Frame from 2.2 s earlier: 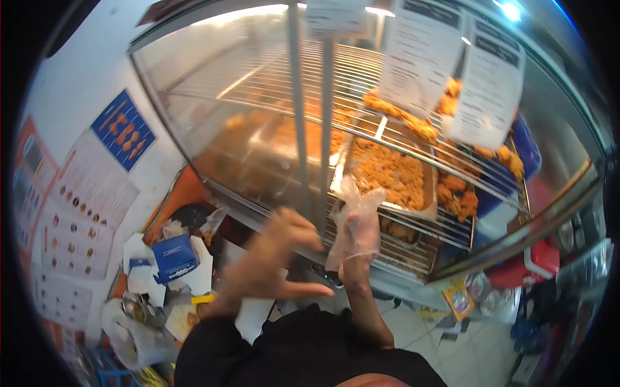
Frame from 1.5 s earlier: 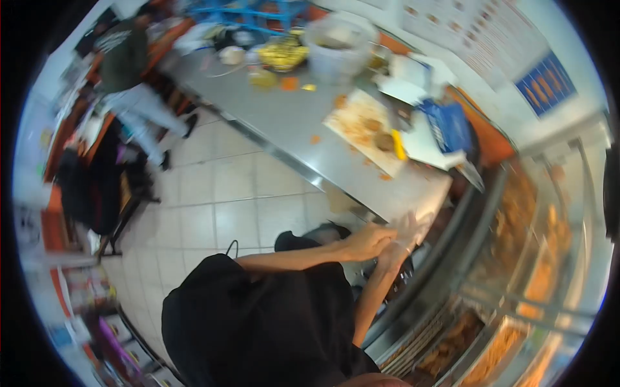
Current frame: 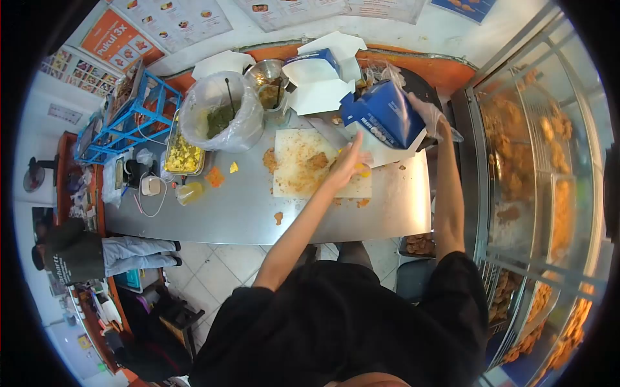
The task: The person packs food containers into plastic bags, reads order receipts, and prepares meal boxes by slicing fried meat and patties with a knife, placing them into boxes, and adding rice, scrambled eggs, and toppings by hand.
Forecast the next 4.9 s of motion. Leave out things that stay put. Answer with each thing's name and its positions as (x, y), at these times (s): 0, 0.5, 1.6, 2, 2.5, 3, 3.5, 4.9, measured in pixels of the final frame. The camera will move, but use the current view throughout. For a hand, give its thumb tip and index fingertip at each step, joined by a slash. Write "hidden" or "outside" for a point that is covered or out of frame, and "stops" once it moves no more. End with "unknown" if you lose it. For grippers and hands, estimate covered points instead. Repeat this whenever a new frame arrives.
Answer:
blue and white takeaway box: (387, 118) (338, 189) (222, 200) (203, 194) (203, 219) (178, 229) (172, 222) (172, 222)
blue and orange takeaway box: hidden (352, 159) (352, 159) (352, 159) (352, 159) (343, 162) (252, 201) (220, 218)
left hand: (359, 134)/(366, 147) (313, 185)/(304, 158) (204, 195)/(214, 191) (188, 203)/(187, 205) (189, 235)/(187, 225) (169, 231)/(165, 230) (152, 236)/(149, 241) (457, 370)/(463, 360)
right hand: (411, 98)/(411, 108) (378, 187)/(380, 173) (233, 197)/(238, 170) (230, 196)/(226, 183) (215, 200)/(220, 178) (321, 143)/(334, 143) (233, 227)/(230, 218) (472, 365)/(465, 360)

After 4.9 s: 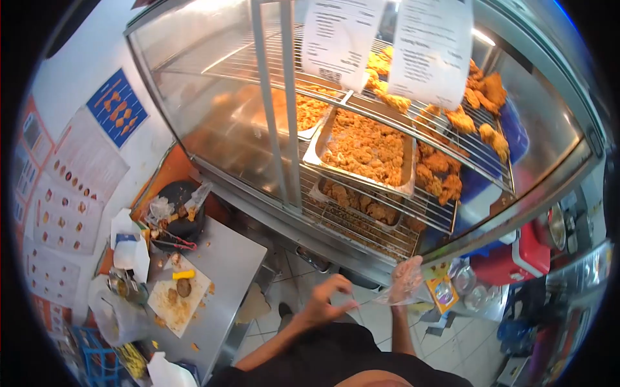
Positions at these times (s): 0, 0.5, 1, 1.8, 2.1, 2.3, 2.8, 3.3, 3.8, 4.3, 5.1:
long breaded cutlet: hidden hidden hidden (459, 51) (475, 67) (413, 123) (245, 266) (164, 308) (170, 293) (166, 309) (173, 321)
short breaded cutlet: hidden hidden hidden (459, 56) (478, 74) (421, 129) (233, 286) (168, 314) (168, 289) (167, 296) (167, 296)
yellow-handled knife: (174, 276) (174, 276) (174, 276) (174, 276) (174, 276) (174, 276) (174, 276) (174, 276) (174, 276) (174, 276) (211, 282)
left hand: (358, 302)/(349, 290) (366, 300)/(367, 295) (366, 308)/(377, 296) (337, 280)/(339, 277) (338, 274)/(341, 271) (339, 273)/(344, 271) (214, 323)/(219, 323) (159, 323)/(152, 318) (172, 300)/(161, 293) (167, 312)/(157, 310) (152, 291)/(149, 287)
right hand: (414, 259)/(402, 267) (414, 239)/(412, 233) (444, 178)/(444, 168) (463, 58)/(467, 50) (482, 67)/(485, 62) (486, 99)/(495, 86) (254, 274)/(256, 257) (171, 311)/(181, 307) (178, 287)/(185, 286) (179, 284)/(179, 271) (211, 294)/(217, 288)

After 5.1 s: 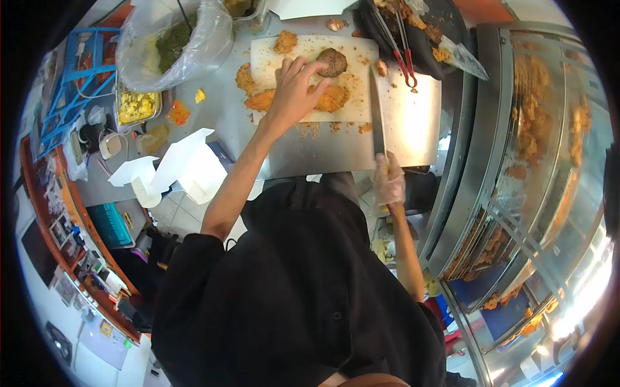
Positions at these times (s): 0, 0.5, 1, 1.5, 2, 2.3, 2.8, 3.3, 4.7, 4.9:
long breaded cutlet: (263, 100) (263, 100) (263, 100) (263, 100) (263, 100) (263, 100) (263, 101) (261, 100) (250, 106) (250, 106)
short breaded cutlet: (329, 98) (329, 98) (317, 98) (306, 99) (318, 100) (309, 105) (309, 105) (309, 105) (232, 171) (210, 154)
yellow-handled knife: (379, 131) (352, 132) (343, 133) (324, 137) (296, 131) (300, 129) (287, 134) (282, 139) (391, 127) (391, 127)
left hand: (327, 81)/(325, 67) (388, 114)/(381, 106) (382, 115)/(376, 106) (361, 112)/(357, 100) (329, 104)/(323, 95) (328, 98)/(324, 88) (305, 97)/(300, 92) (293, 98)/(290, 95) (181, 174)/(178, 169) (177, 168)/(173, 163)
right hand: (380, 158)/(384, 152) (356, 154)/(360, 156) (349, 156)/(353, 165) (327, 158)/(334, 166) (297, 155)/(305, 158) (298, 148)/(307, 150) (288, 154)/(298, 156) (288, 164)/(297, 166) (225, 180)/(219, 168) (200, 169)/(197, 162)

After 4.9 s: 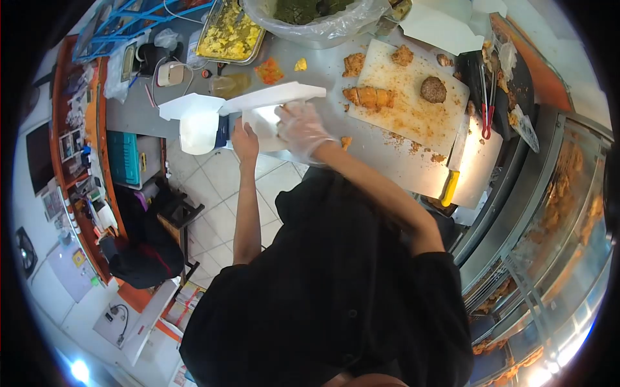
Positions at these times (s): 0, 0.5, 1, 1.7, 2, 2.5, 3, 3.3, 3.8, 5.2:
blue and white takeaway box: (441, 24) (441, 24) (441, 24) (444, 15) (530, 47) (371, 137) (318, 115) (319, 118) (337, 120) (337, 120)
long breaded cutlet: (369, 97) (372, 96) (207, 135) (214, 121) stops
short breaded cutlet: (295, 124) (281, 118) stops
left hand: (248, 124)/(245, 118) (176, 140)/(168, 147) (195, 137)/(191, 132) (168, 137)/(169, 137) (147, 118)/(163, 102) (344, 138)/(338, 122) (303, 132)/(295, 118) (309, 125)/(302, 112) (359, 108)/(348, 96) outside
right hand: (286, 134)/(285, 126) (358, 90)/(373, 91) (196, 152)/(203, 146) outside (492, 41)/(487, 32) (361, 174)/(359, 168) (435, 230)/(436, 222) (424, 244)/(425, 232) (457, 289)/(468, 279) (386, 252)/(382, 254)

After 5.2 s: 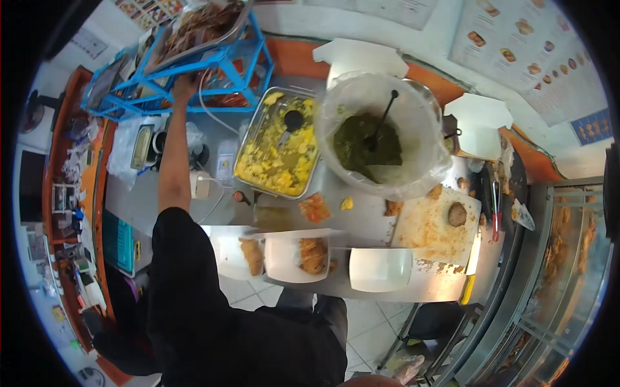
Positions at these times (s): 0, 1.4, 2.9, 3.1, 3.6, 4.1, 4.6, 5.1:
round brown patty: (457, 214) (457, 214) (457, 214) (457, 214) (457, 214) (452, 221) (448, 256) (449, 251)
left hand: (198, 80)/(193, 76) outside outside outside (352, 275)/(343, 271) (338, 262)/(331, 258) (400, 268)/(389, 269) (451, 232)/(449, 219)

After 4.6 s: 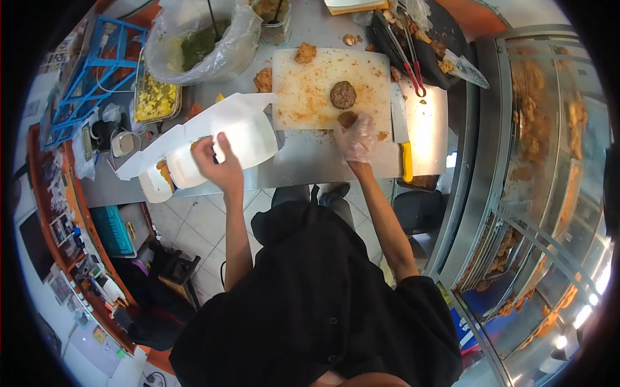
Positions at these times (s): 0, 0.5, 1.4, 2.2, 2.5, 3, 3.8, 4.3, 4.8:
yellow-handled knife: (402, 135) (403, 129) (384, 131) (357, 114) (353, 110) (341, 111) (403, 141) stops
round brown patty: (343, 94) (342, 87) (352, 90) (358, 85) (358, 85) (358, 85) (346, 86) (259, 140) (261, 138)
left hand: (225, 135)/(214, 139) (339, 91)/(332, 77) (343, 129)/(348, 87) (399, 83)/(397, 78) (388, 72)/(386, 63) (377, 66)/(375, 57) (232, 170)/(240, 180) (239, 163)/(244, 169) (240, 164)/(237, 168)
right hand: (340, 126)/(357, 113) (401, 159)/(414, 151) (382, 164)/(387, 166) (351, 139)/(355, 139) (349, 138)/(354, 138) (335, 138)/(339, 135) (330, 89)/(349, 76) (250, 141)/(240, 131) (339, 117)/(348, 101)

